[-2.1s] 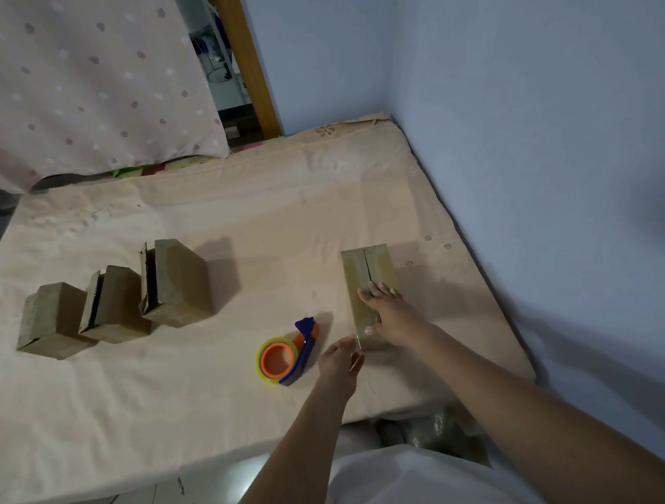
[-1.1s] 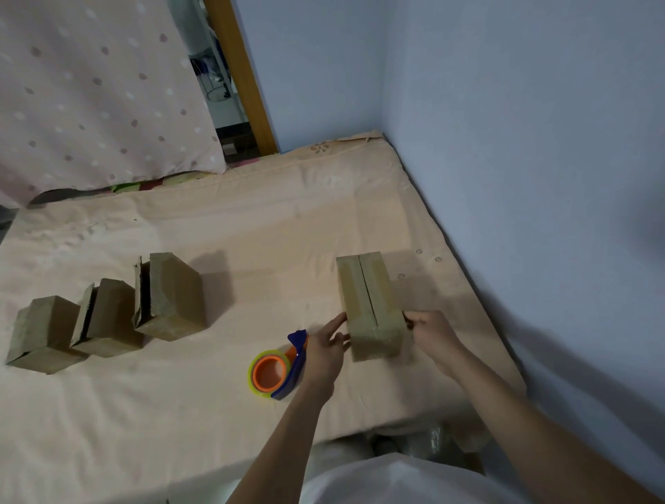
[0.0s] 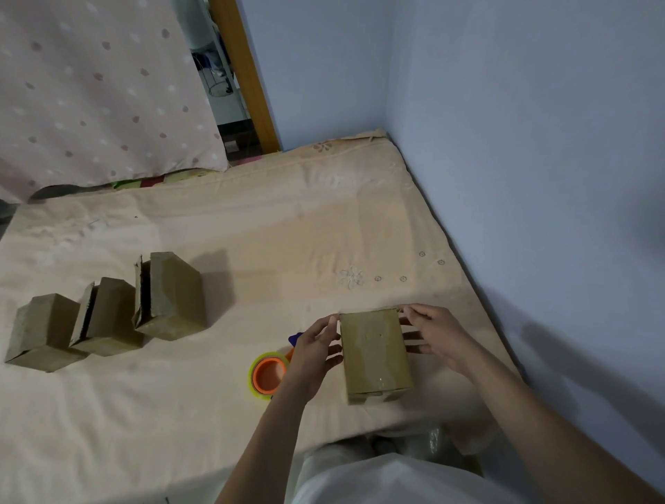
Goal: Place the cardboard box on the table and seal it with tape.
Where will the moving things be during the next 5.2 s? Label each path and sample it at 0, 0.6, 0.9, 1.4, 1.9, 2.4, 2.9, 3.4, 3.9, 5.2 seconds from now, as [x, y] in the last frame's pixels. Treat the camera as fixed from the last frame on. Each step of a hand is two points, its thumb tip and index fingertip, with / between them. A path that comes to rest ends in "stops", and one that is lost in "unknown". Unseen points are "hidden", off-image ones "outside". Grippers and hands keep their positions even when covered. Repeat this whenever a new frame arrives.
brown cardboard box with taped seam: [375, 355] [374, 355] [374, 353] [374, 355] [375, 356] [376, 358] [374, 359] [373, 359] [372, 360] [364, 305]
left hand: [338, 318]/[348, 319] [342, 314]/[344, 318] [342, 310]/[347, 306] [342, 312]/[351, 309] [340, 312]/[351, 320] [355, 312]/[341, 322] [356, 300]/[347, 328] [349, 310]/[338, 332] [348, 315]/[341, 331] [354, 276]/[330, 247]
right hand: [404, 307]/[393, 307] [389, 306]/[387, 309] [389, 303]/[386, 304] [389, 307]/[380, 299] [393, 308]/[380, 309] [391, 298]/[388, 319] [373, 300]/[384, 321] [383, 298]/[392, 318] [380, 306]/[388, 320] [362, 345]/[372, 351]

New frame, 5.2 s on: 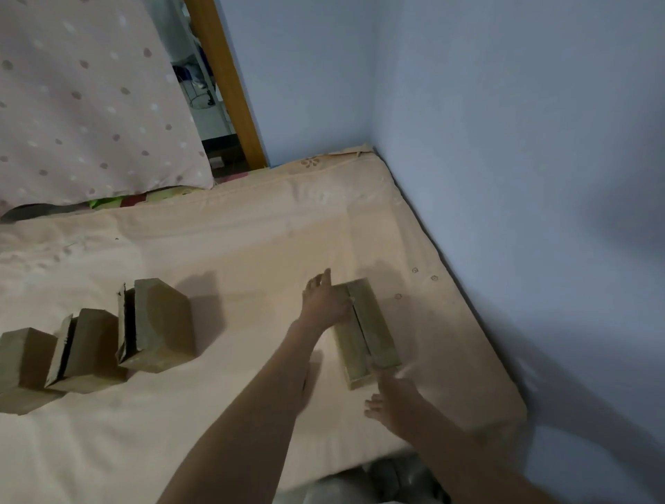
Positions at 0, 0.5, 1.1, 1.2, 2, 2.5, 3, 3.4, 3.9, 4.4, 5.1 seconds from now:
brown cardboard box with taped seam: [365, 331] [365, 329] [361, 342] [361, 336] [363, 342] [364, 348] [364, 348] [367, 356] stops
blue and orange tape dispenser: [272, 406] [272, 406] [272, 406] [272, 406] [272, 406] [272, 406] [272, 397] [285, 383] [306, 372] [322, 382] [300, 402]
left hand: [351, 298]/[324, 269] [347, 311]/[325, 287] [356, 344]/[339, 332] [352, 337]/[334, 335] [359, 346]/[345, 356] [355, 346]/[347, 359] [288, 408]/[281, 406] [277, 367]/[269, 385] [290, 344]/[285, 358] [332, 350]/[311, 359] [310, 368]/[294, 380]
right hand: [363, 370]/[371, 375] [392, 330]/[408, 339] [359, 308]/[362, 286] [363, 301]/[379, 275] [365, 336]/[380, 340] [368, 345]/[380, 342] [366, 347]/[377, 347] [378, 321]/[388, 313] [345, 333]/[340, 336] [366, 345]/[366, 345] [414, 364]/[417, 367]

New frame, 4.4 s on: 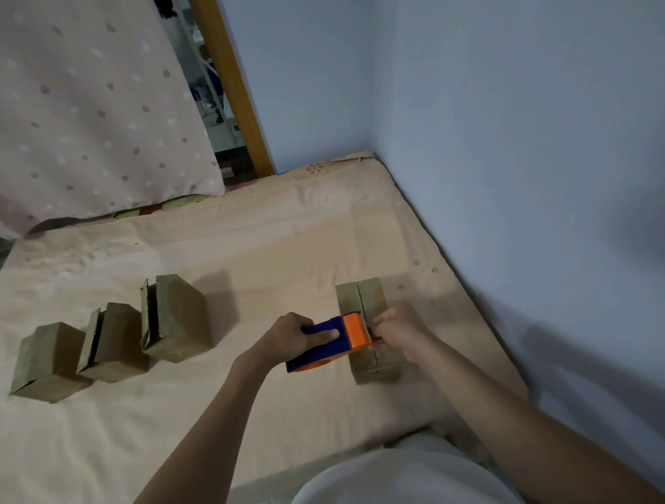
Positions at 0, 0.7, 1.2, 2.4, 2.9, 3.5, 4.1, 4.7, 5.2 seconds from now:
blue and orange tape dispenser: [328, 342] [308, 365] [309, 376] [320, 377] [318, 377] [308, 375] [296, 377] [306, 376] [268, 341]
left hand: [337, 328]/[319, 339] [318, 347]/[304, 360] [317, 356]/[305, 367] [326, 362]/[310, 374] [329, 363]/[310, 374] [319, 365]/[299, 379] [311, 371]/[283, 379] [329, 360]/[298, 356] [282, 337]/[267, 345]
right hand: [369, 326]/[370, 326] [415, 343]/[417, 345] [406, 345]/[412, 350] [405, 351]/[418, 348] [375, 349]/[397, 344] [364, 357]/[398, 338] stops

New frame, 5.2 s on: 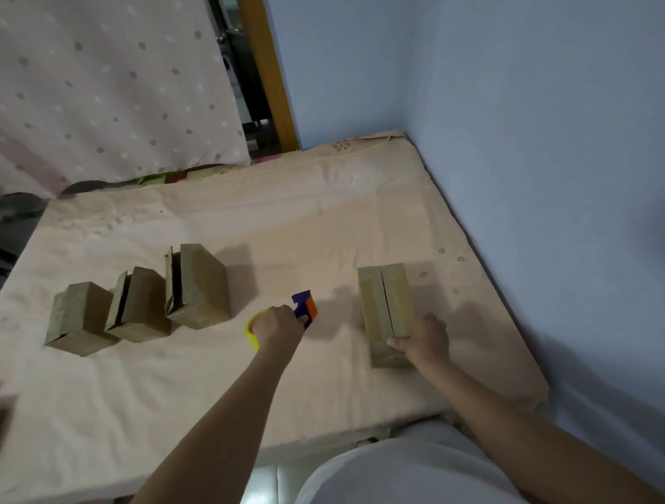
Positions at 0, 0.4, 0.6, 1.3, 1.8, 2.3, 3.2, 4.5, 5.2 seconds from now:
brown cardboard box with taped seam: [389, 314] [388, 313] [388, 314] [389, 315] [386, 313] [390, 314] [392, 322] [392, 332] [391, 331]
blue and orange tape dispenser: [290, 317] [308, 350] [300, 358] stops
left hand: [302, 314]/[286, 321] [325, 342]/[311, 347] [361, 345]/[363, 349] [369, 356]/[371, 351] [358, 342]/[367, 340] [364, 343]/[369, 340] [353, 302]/[363, 294] [363, 292]/[362, 295] [364, 290]/[372, 286]
right hand: [385, 342]/[420, 326] [387, 342]/[421, 328] [387, 343]/[420, 326] [387, 340]/[422, 326] [401, 323]/[417, 339] [438, 348]/[431, 350] [435, 306]/[415, 288] [406, 288]/[405, 289] [406, 288]/[398, 278]

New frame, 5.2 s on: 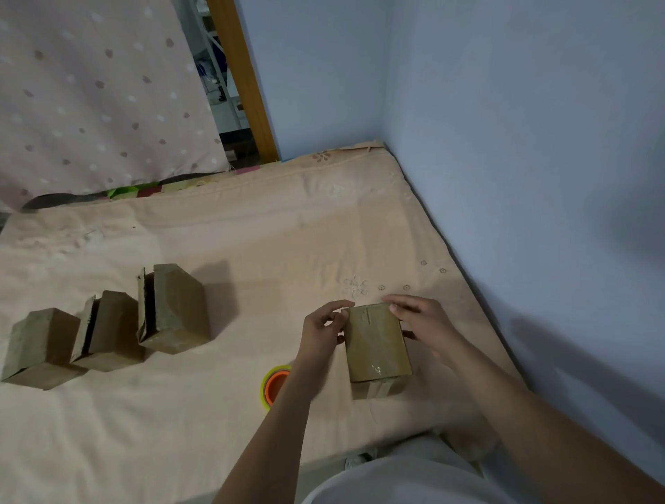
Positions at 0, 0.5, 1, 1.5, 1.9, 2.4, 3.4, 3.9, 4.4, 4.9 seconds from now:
brown cardboard box with taped seam: [376, 350] [377, 350] [378, 353] [378, 351] [377, 354] [377, 353] [375, 317] stops
left hand: [347, 310]/[356, 306] [354, 306]/[350, 321] [352, 300]/[349, 328] [352, 305]/[345, 327] [368, 314]/[345, 323] [373, 309]/[347, 322] [356, 338]/[354, 317] [377, 315]/[356, 332] [376, 322]/[354, 332] [365, 270]/[346, 288]
right hand: [390, 306]/[381, 296] [392, 311]/[390, 308] [374, 295]/[388, 308] [390, 297]/[395, 306] [370, 310]/[383, 313] [366, 307]/[376, 316] [384, 313]/[395, 305] [378, 318]/[387, 328] [382, 350]/[380, 334] [371, 268]/[389, 277]

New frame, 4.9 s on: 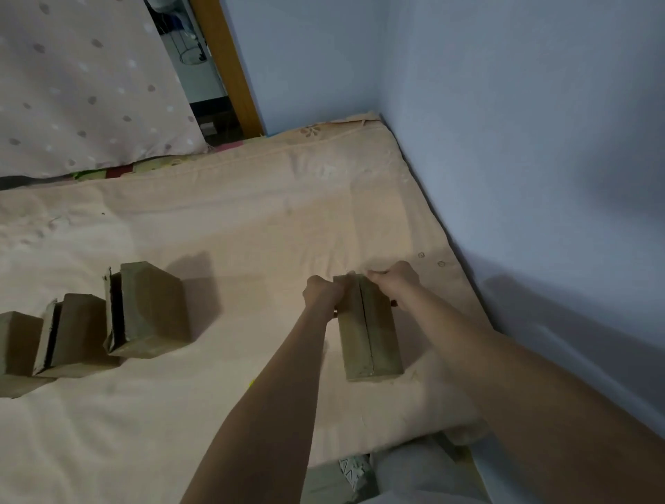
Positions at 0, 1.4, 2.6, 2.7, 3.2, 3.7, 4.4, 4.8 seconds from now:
brown cardboard box with taped seam: [368, 326] [361, 334] [153, 423] [118, 446] outside outside outside outside
left hand: [357, 271]/[336, 289] [353, 334]/[341, 343] [130, 429]/[128, 423] [91, 453]/[93, 445] outside outside outside outside
right hand: [363, 268]/[383, 276] [361, 330]/[369, 324] [152, 419]/[163, 418] [115, 446]/[128, 441] outside/[11, 483] outside outside outside

